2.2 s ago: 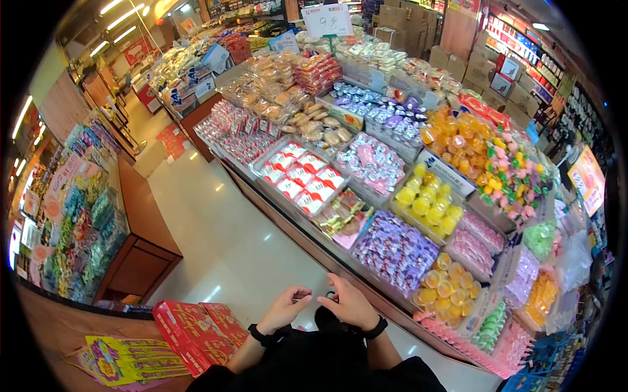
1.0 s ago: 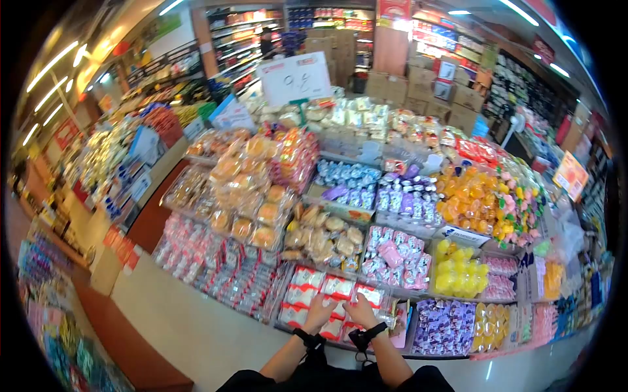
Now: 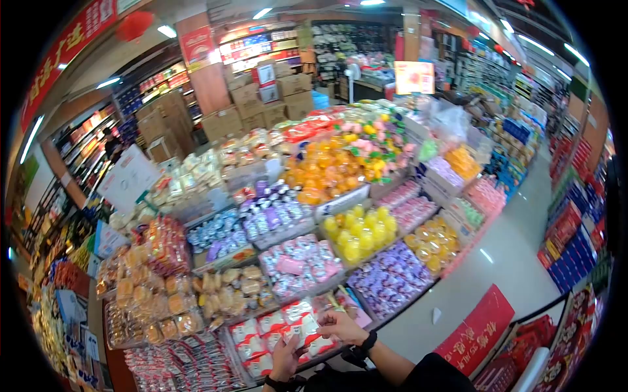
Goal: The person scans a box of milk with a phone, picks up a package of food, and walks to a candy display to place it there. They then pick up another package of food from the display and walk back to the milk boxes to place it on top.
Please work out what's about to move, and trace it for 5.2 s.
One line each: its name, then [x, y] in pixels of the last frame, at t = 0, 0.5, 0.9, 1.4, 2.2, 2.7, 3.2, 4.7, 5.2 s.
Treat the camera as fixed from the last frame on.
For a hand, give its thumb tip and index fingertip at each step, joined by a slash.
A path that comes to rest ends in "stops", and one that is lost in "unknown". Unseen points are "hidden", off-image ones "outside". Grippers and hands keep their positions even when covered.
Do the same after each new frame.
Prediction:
red and white snack packet: [303, 331] [442, 336] [506, 325] [544, 287] [579, 275] [596, 287] hidden hidden hidden
left hand: [294, 332]/[296, 329] [438, 337]/[436, 336] [497, 327]/[496, 329] [538, 290]/[535, 293] [568, 282]/[567, 285] [588, 290]/[588, 290] unknown
right hand: [319, 327]/[317, 322] [450, 328]/[443, 332] [511, 326]/[504, 326] [544, 293]/[541, 291] [577, 280]/[573, 286] [590, 295]/[587, 296] unknown

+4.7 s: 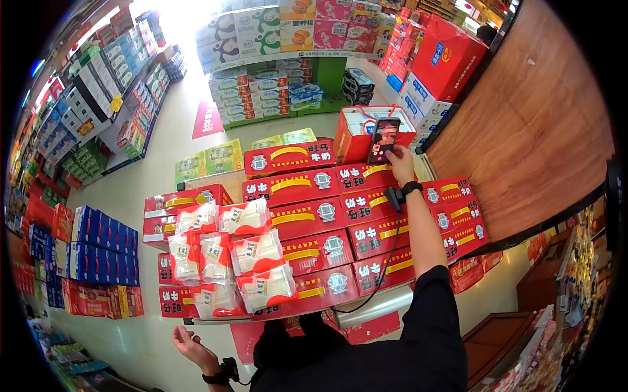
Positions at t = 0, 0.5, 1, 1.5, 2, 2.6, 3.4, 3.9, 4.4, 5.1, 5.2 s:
black smartphone: [384, 140] [384, 137] [385, 124] [390, 129] stops
left hand: [178, 325]/[178, 323] [183, 325]/[183, 322] [188, 324]/[189, 323] [267, 343]/[258, 344] [318, 354]/[313, 348] outside/[429, 384] [485, 368]/[487, 361] [501, 345]/[500, 341] [514, 353]/[512, 348] [516, 373]/[516, 368] [521, 376]/[521, 372]
right hand: [386, 149]/[389, 144] [365, 154]/[388, 144] [382, 139]/[401, 135] [395, 187]/[437, 171] [374, 375]/[388, 372] outside outside [510, 368]/[501, 376] [524, 366]/[515, 372] [520, 381]/[513, 386] [521, 378]/[515, 383]

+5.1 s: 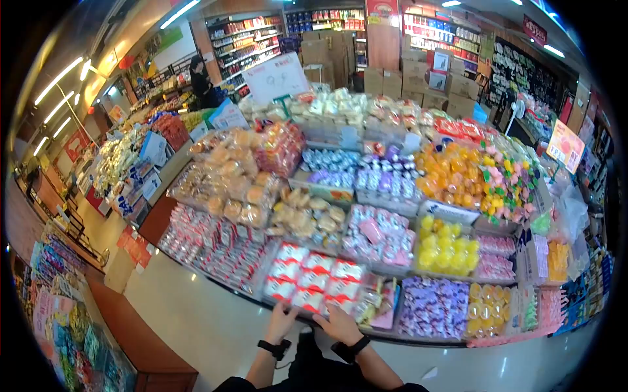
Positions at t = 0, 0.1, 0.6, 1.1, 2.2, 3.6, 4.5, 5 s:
red and white snack packet: [313, 281] [313, 281] [302, 281] [304, 279] outside hidden hidden hidden
left hand: [295, 305]/[285, 299] [293, 289]/[281, 282] [293, 277]/[283, 272] [293, 270]/[290, 273] outside unknown
right hand: [313, 313]/[326, 304] [302, 302]/[312, 293] [297, 276]/[303, 277] [306, 289]/[311, 287] outside unknown

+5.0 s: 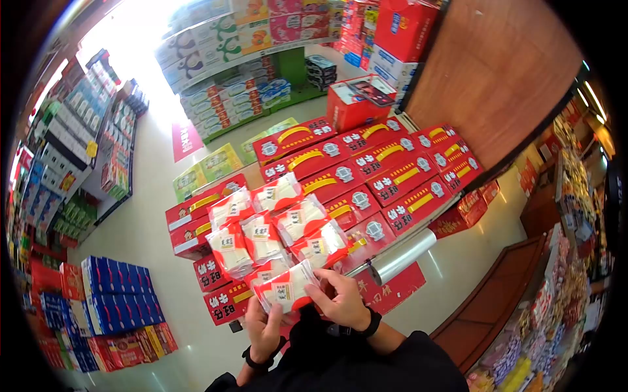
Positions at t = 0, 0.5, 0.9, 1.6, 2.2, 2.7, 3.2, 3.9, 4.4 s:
red and white snack packet: [286, 289] [417, 310] [489, 326] [525, 309] [546, 285] [553, 277] [544, 305] [537, 305] hidden
left hand: [276, 302]/[274, 290] [424, 321]/[427, 319] [503, 330]/[498, 331] [538, 304]/[533, 308] [554, 281]/[549, 286] [559, 274]/[557, 273] [551, 297]/[549, 298] [541, 306]/[542, 308] [534, 337]/[532, 337]
right hand: [308, 286]/[313, 272] [450, 308]/[440, 311] [513, 330]/[504, 328] [540, 313]/[534, 310] [558, 285]/[553, 286] [562, 283]/[558, 285] [548, 309]/[546, 312] [549, 324]/[544, 328] [535, 340]/[529, 344]

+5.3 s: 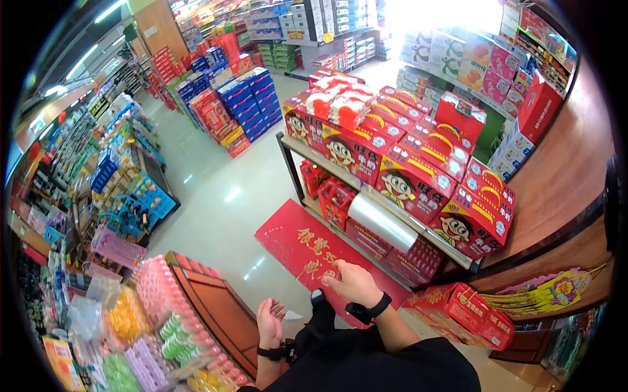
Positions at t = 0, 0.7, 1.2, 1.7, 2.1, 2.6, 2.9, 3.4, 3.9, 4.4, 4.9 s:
red and white snack packet: [322, 86] [322, 86] [322, 86] [322, 86] [322, 83] [318, 84] [314, 115] [306, 225] [315, 333] outside outside
left hand: [266, 297]/[272, 298] [239, 204]/[240, 205] [259, 129]/[260, 131] [308, 84]/[312, 84] [310, 82]/[315, 81] [301, 99]/[308, 100] [311, 114]/[319, 123] [314, 218]/[314, 234] [327, 331]/[322, 334] outside outside
right hand: [327, 277]/[337, 269] [291, 140]/[305, 129] [295, 95]/[309, 92] [315, 78]/[330, 82] [316, 81]/[322, 82] [317, 85]/[327, 83] [313, 111]/[337, 106] [307, 239]/[317, 242] [311, 351]/[318, 345] outside outside

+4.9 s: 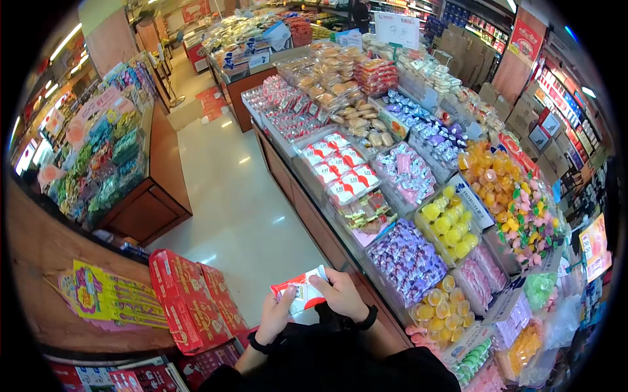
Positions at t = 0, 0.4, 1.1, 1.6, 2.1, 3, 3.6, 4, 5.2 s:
red and white snack packet: [301, 290] [339, 210] [333, 157] [326, 166] [329, 154] hidden hidden hidden hidden
left hand: [290, 285]/[300, 283] [328, 211]/[327, 212] [324, 159]/[324, 152] [319, 169]/[316, 167] [352, 174]/[353, 172] [355, 382]/[359, 384] outside outside unknown
right hand: [312, 276]/[309, 278] [348, 204]/[343, 207] [341, 173]/[345, 176] [327, 178]/[334, 185] [350, 188]/[362, 192] [352, 387]/outside outside outside unknown

